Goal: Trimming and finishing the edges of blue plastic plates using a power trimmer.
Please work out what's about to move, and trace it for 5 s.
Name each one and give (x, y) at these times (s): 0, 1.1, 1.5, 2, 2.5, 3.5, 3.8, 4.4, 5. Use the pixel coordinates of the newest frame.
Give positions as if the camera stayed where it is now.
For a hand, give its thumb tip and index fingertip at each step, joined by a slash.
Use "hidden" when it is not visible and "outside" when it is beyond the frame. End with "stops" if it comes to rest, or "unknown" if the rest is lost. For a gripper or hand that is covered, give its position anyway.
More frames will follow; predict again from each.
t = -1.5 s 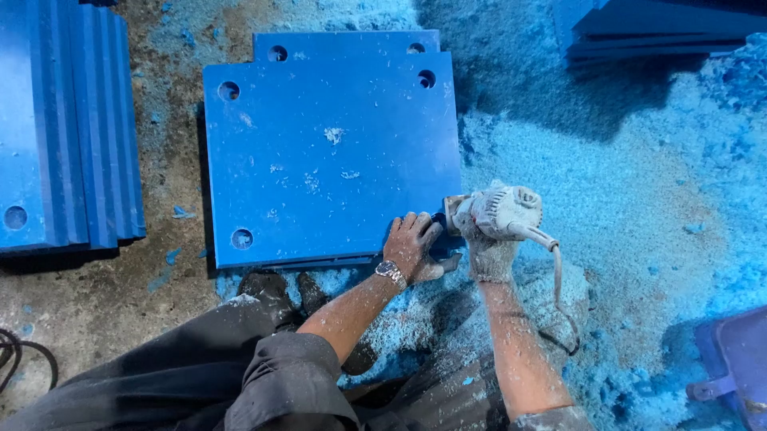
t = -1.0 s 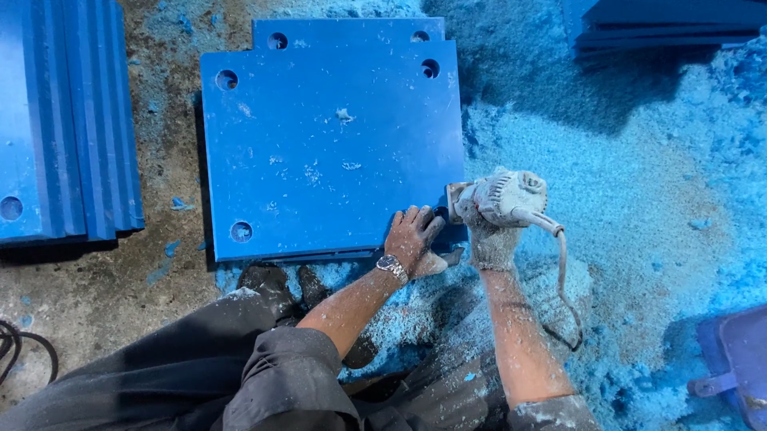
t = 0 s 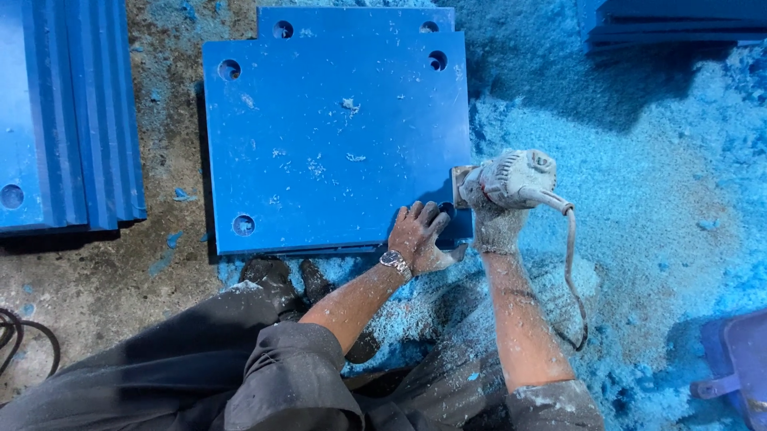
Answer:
gray corded power trimmer: (506, 181) (506, 165) (505, 161) (508, 151) (508, 148) (509, 133) (511, 130) (511, 121) (514, 113)
left hand: (461, 252)/(444, 217) (463, 254)/(443, 218) (462, 255)/(443, 220) (461, 256)/(444, 221) (462, 257)/(443, 226) (454, 260)/(446, 224) (448, 264)/(446, 225) (448, 263)/(449, 222) (460, 259)/(448, 233)
right hand: (517, 183)/(514, 169) (491, 173)/(507, 157) (479, 167)/(504, 151) (482, 159)/(502, 146) (484, 157)/(508, 141) (500, 136)/(506, 125) (517, 132)/(513, 122) (485, 128)/(508, 112) (481, 123)/(510, 105)

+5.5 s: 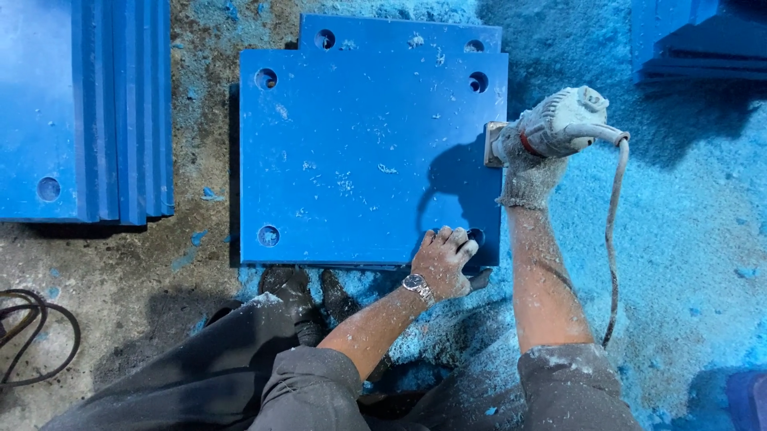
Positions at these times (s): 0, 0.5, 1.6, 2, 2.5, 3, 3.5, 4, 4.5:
gray corded power trimmer: (549, 128) (550, 121) (556, 174) (551, 130) (536, 213) (541, 209) (546, 211) (543, 203) (544, 197)
blue plastic plate with four corner holes: (372, 158) (372, 159) (377, 152) (371, 154) (363, 208) (363, 210) (366, 213) (367, 214) (368, 219)
left hand: (473, 275)/(470, 250) (471, 278)/(472, 247) (481, 276)/(478, 246) (473, 271)/(485, 236) (469, 330)/(470, 303) (458, 180)/(441, 106) (458, 182)/(471, 116) stops
right hand: (516, 134)/(545, 119) (524, 125)/(549, 110) (515, 177)/(547, 161) (513, 143)/(543, 122) (503, 219)/(523, 203) (507, 213)/(523, 203) (516, 214)/(525, 203) (520, 204)/(533, 188) (507, 202)/(529, 188)

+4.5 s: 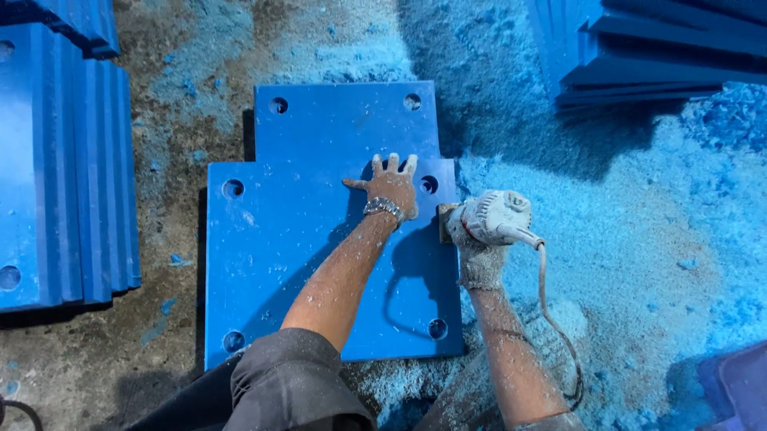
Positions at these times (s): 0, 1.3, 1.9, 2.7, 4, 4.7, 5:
gray corded power trimmer: (488, 218) (484, 203) (486, 193) (488, 182) (486, 165) (485, 157) (485, 155)
left hand: (407, 212)/(414, 157) (407, 208)/(408, 159) (403, 198)/(406, 155) (402, 187)/(406, 152) (399, 192)/(406, 153) (400, 188)/(406, 153) (401, 185)/(407, 154)
right hand: (456, 227)/(474, 212) (478, 204)/(479, 193) (457, 199)/(471, 189) (465, 191)/(482, 177) (452, 175)/(477, 157) (452, 172)/(480, 152) (452, 168)/(477, 149)

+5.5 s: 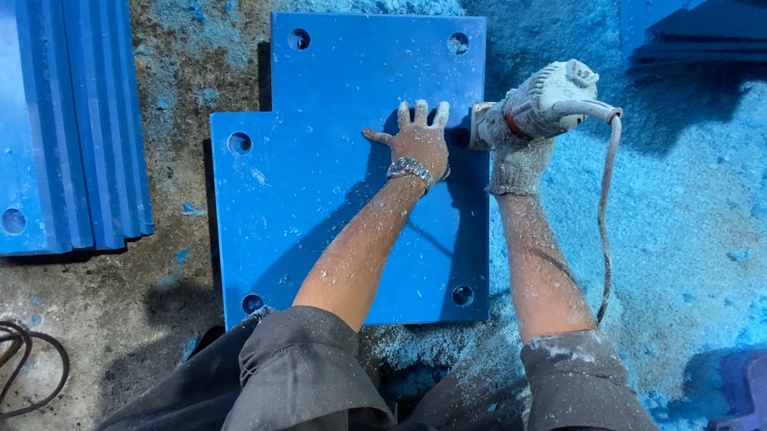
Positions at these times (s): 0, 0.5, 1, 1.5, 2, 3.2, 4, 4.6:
gray corded power trimmer: (537, 105) (538, 99) (538, 89) (538, 82) (540, 73) (586, 144) (644, 296) (565, 270)
blue plastic plate with four corner holes: (354, 217) (354, 218) (353, 218) (354, 219) (354, 217) (357, 222) (373, 197) (384, 125)
left hand: (435, 141)/(443, 107) (435, 145)/(445, 108) (438, 161)/(444, 106) (436, 160)/(442, 108) (435, 152)/(438, 131) (452, 188)/(449, 139) (488, 272)/(499, 224) (424, 255)/(462, 223)
right hand: (495, 122)/(533, 99) (498, 117)/(535, 96) (499, 106)/(534, 82) (504, 98)/(536, 79) (496, 93)/(536, 64) (559, 142)/(562, 140) (634, 290)/(643, 268) (543, 268)/(558, 253)

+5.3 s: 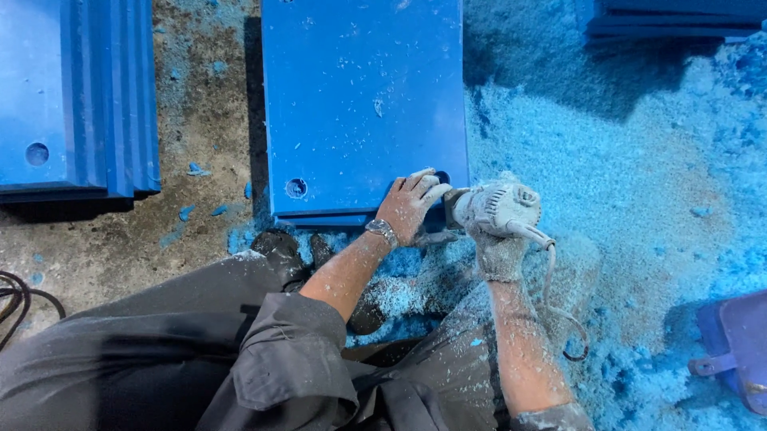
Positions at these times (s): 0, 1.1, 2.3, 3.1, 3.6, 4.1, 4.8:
gray corded power trimmer: (494, 210) (501, 212) (500, 212) (500, 202) (499, 194) (498, 185) (499, 173)
blue plastic plate with four corner holes: (364, 92) (361, 98) (354, 105) stops
left hand: (446, 236)/(448, 188) (427, 209)/(454, 190) (421, 220)/(438, 197) (435, 233)/(439, 197) (424, 233)/(440, 200) (436, 243)/(440, 199) (426, 228)/(441, 199)
right hand: (485, 218)/(505, 203) (474, 222)/(493, 202) (467, 221)/(490, 201) (488, 209)/(498, 191) (478, 201)/(495, 180) (465, 196)/(493, 174) (464, 180)/(491, 164)

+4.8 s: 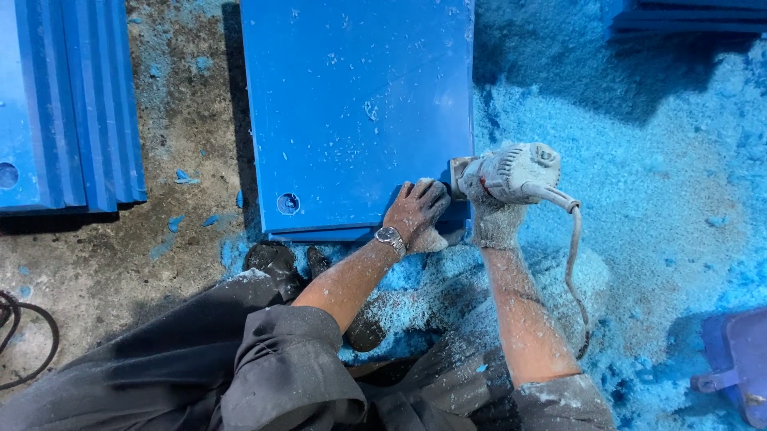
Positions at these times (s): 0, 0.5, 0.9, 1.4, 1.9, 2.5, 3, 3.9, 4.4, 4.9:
gray corded power trimmer: (508, 174) (509, 166) (508, 160) (509, 149) (510, 137) (511, 209) (506, 147) (509, 135) (510, 125) (511, 115)
left hand: (430, 227)/(447, 198) (439, 231)/(448, 199) (449, 245)/(446, 202) (451, 241)/(445, 202) (454, 238)/(444, 200) (445, 235)/(449, 198) (449, 236)/(448, 197) stops
right hand: (472, 180)/(500, 164) (472, 174)/(500, 156) (476, 169)/(505, 151) (474, 159)/(504, 139) (491, 141)/(503, 127) (476, 194)/(499, 176) (466, 160)/(496, 138) (479, 147)/(505, 126) (472, 135)/(502, 114) (477, 127)/(505, 107)

